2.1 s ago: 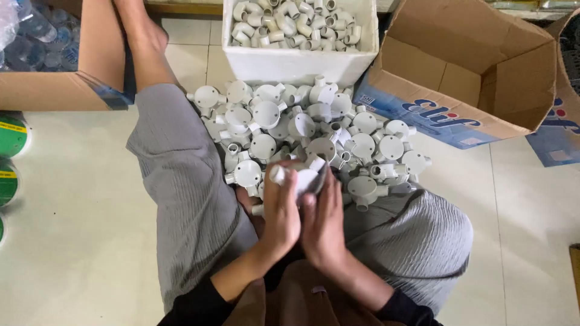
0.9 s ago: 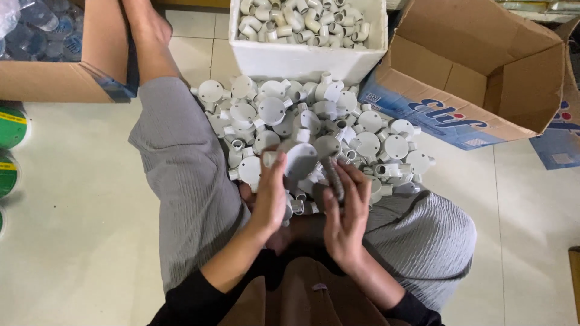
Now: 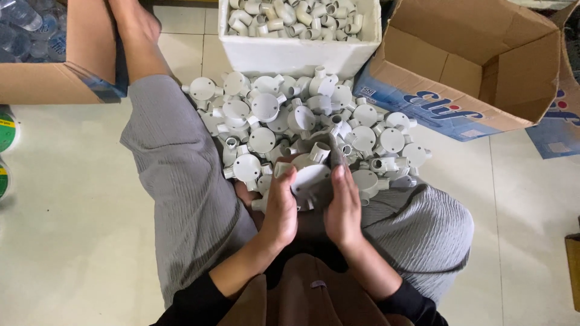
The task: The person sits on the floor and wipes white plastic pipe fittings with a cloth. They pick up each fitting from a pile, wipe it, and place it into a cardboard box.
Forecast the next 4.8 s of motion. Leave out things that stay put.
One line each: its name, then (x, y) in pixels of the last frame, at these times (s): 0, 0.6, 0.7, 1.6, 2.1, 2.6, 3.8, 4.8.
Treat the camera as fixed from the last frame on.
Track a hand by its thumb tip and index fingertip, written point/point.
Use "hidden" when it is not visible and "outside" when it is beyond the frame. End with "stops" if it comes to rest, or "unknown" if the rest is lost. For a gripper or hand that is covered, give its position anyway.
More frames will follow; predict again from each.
grey cloth: (328, 172) (329, 168) (313, 172) (327, 180) (313, 162) (313, 159) (308, 172) (327, 159)
white round pipe fitting: (308, 177) (314, 163) (300, 166) (296, 173) (297, 163) (304, 163) (295, 169) (309, 181)
left hand: (300, 164)/(311, 162) (294, 154)/(305, 161) (318, 159)/(311, 153) (290, 164)/(294, 150) (296, 159)/(293, 150) (294, 166)/(296, 148) (272, 198)/(285, 148) (285, 159)/(305, 160)
right hand: (330, 154)/(331, 140) (317, 180)/(330, 159) (303, 188)/(315, 163) (314, 180)/(321, 187) (300, 193)/(305, 167) (290, 197)/(290, 166) (304, 194)/(310, 164) (342, 164)/(321, 140)

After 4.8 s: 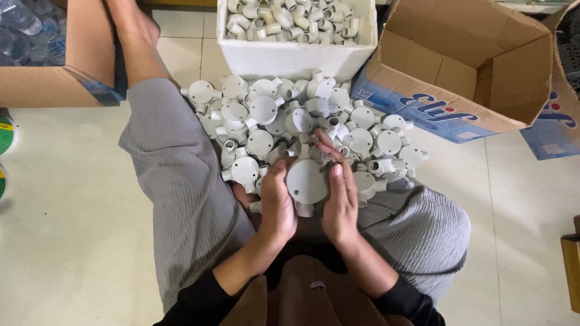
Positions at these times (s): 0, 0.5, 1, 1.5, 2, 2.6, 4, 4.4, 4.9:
grey cloth: (324, 159) (303, 197) (326, 182) (294, 177) (324, 178) (330, 206) (317, 196) (308, 197) (297, 182)
white round pipe fitting: (306, 181) (287, 171) (289, 168) (287, 164) (290, 163) (289, 161) (292, 167) (274, 156) (278, 157)
left hand: (283, 160)/(303, 161) (268, 157)/(283, 155) (285, 155)/(293, 144) (283, 149)/(296, 147) (290, 163)/(286, 151) (263, 166)/(271, 155) (302, 180)/(296, 156) (283, 153)/(292, 148) (281, 164)/(278, 157)
right hand: (339, 164)/(318, 141) (284, 181)/(291, 176) (311, 188)/(327, 179) (291, 200)/(285, 175) (316, 187)/(325, 163) (330, 176)/(319, 192) (323, 181)/(314, 165) (325, 186)/(328, 180) (297, 198)/(295, 185)

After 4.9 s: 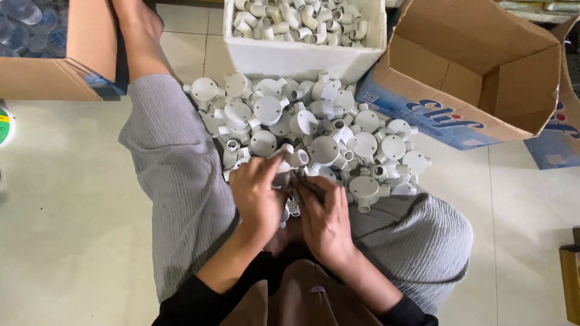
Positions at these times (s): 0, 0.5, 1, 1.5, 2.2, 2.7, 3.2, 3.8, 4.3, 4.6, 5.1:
grey cloth: (301, 184) (333, 191) (389, 141) (346, 176) (311, 170) (289, 182) (300, 166) (300, 167) (282, 192) (321, 173) (287, 186)
white round pipe fitting: (288, 161) (308, 173) (425, 60) stops
white round pipe fitting: hidden hidden (303, 179) (314, 181) (292, 171) (281, 168) (287, 169) (282, 170) (266, 165) (270, 163) (272, 163)
left hand: (285, 165)/(283, 158) (298, 167)/(300, 171) (297, 185)/(289, 171) (312, 188)/(307, 175) (283, 169)/(292, 164) (255, 147)/(279, 145) (276, 161)/(296, 155) (276, 154)/(295, 150) (229, 147)/(257, 138) (246, 151)/(256, 144) (281, 160)/(289, 152)
right hand: (300, 200)/(299, 187) (317, 188)/(316, 179) (394, 114)/(388, 112) (359, 164)/(344, 165) (293, 203)/(301, 164) (283, 218)/(271, 198) (284, 198)/(282, 159) (294, 180)/(292, 141) (303, 200)/(288, 182) (350, 175)/(348, 151) (302, 188)/(291, 162)

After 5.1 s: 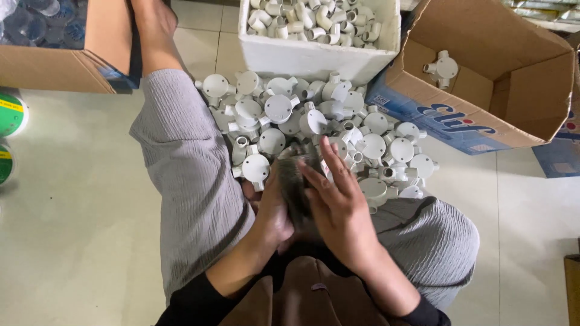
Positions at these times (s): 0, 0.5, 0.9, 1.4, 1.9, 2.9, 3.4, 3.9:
grey cloth: (297, 186) (296, 167) (306, 175) (323, 164) (309, 168) (296, 181) (303, 195) (319, 173)
white round pipe fitting: (281, 163) (282, 163) (275, 162) (303, 164) (297, 176) (294, 165) (291, 172) (292, 179)
left hand: (290, 160)/(298, 152) (282, 163)/(289, 151) (243, 146)/(260, 139) (298, 165)/(286, 140) (291, 143)/(298, 148) (269, 160)/(308, 171) (269, 164)/(282, 146) (295, 199)/(289, 156)
right hand: (312, 189)/(303, 162) (285, 191)/(301, 152) (305, 201)/(298, 186) (320, 179)/(328, 150) (302, 197)/(300, 161) (292, 221)/(299, 185) (306, 195)/(311, 181) (320, 182)/(316, 165)

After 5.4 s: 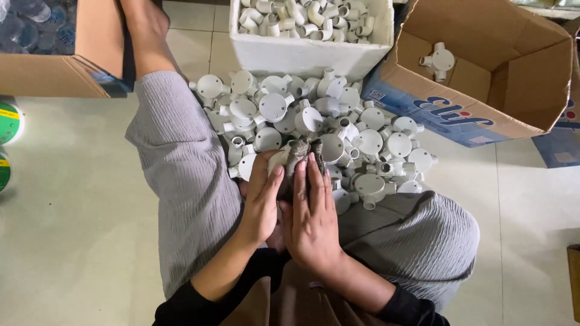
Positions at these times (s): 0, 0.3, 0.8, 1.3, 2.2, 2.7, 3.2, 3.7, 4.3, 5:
grey cloth: (301, 163) (307, 183) (335, 199) (347, 165) (325, 169) (333, 157) (318, 174) (333, 185) (434, 122) (369, 160)
white round pipe fitting: (282, 163) (286, 168) (295, 182) (296, 169) (308, 168) (307, 172) (310, 191) (306, 187) (428, 78) (437, 39)
left hand: (277, 167)/(288, 158) (283, 172)/(292, 159) (299, 199)/(298, 170) (303, 182)/(286, 154) (287, 168)/(297, 166) (298, 186)/(291, 165) (299, 196)/(301, 182) (303, 196)/(295, 175) (306, 195)/(294, 171) (304, 206)/(287, 184)
right hand: (286, 199)/(301, 165) (294, 193)/(308, 175) (324, 165)/(315, 173) (353, 160)/(348, 149) (317, 192)/(326, 165) (334, 171)/(323, 166) (328, 178)/(312, 166) (324, 171)/(328, 181) (455, 87)/(439, 101) (392, 145)/(362, 141)

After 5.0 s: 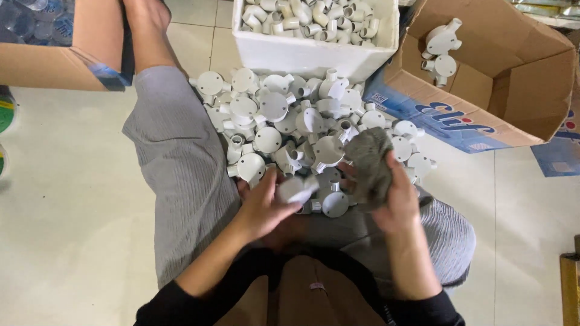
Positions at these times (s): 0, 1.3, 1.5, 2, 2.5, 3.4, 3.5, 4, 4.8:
grey cloth: (370, 166) (340, 182) (324, 186) (299, 181) (288, 190) (290, 181) (275, 196) (262, 192) (229, 143)
white round pipe fitting: (296, 189) (280, 194) (291, 198) (291, 186) (294, 179) (294, 179) (294, 179) (278, 174) (224, 160)
left hand: (303, 210)/(286, 187) (268, 173)/(282, 174) (280, 176)/(293, 177) (286, 169)/(305, 177) (288, 164)/(302, 169) (294, 156)/(313, 164) (283, 161)/(293, 167) (270, 156)/(287, 166) (210, 140)/(228, 132)
right hand: (393, 152)/(363, 146) (362, 174)/(354, 164) (332, 185)/(324, 178) (289, 207)/(289, 183) (286, 221)/(285, 196) (277, 209)/(280, 176) (273, 218)/(270, 187) (257, 228)/(255, 197) (224, 162)/(219, 132)

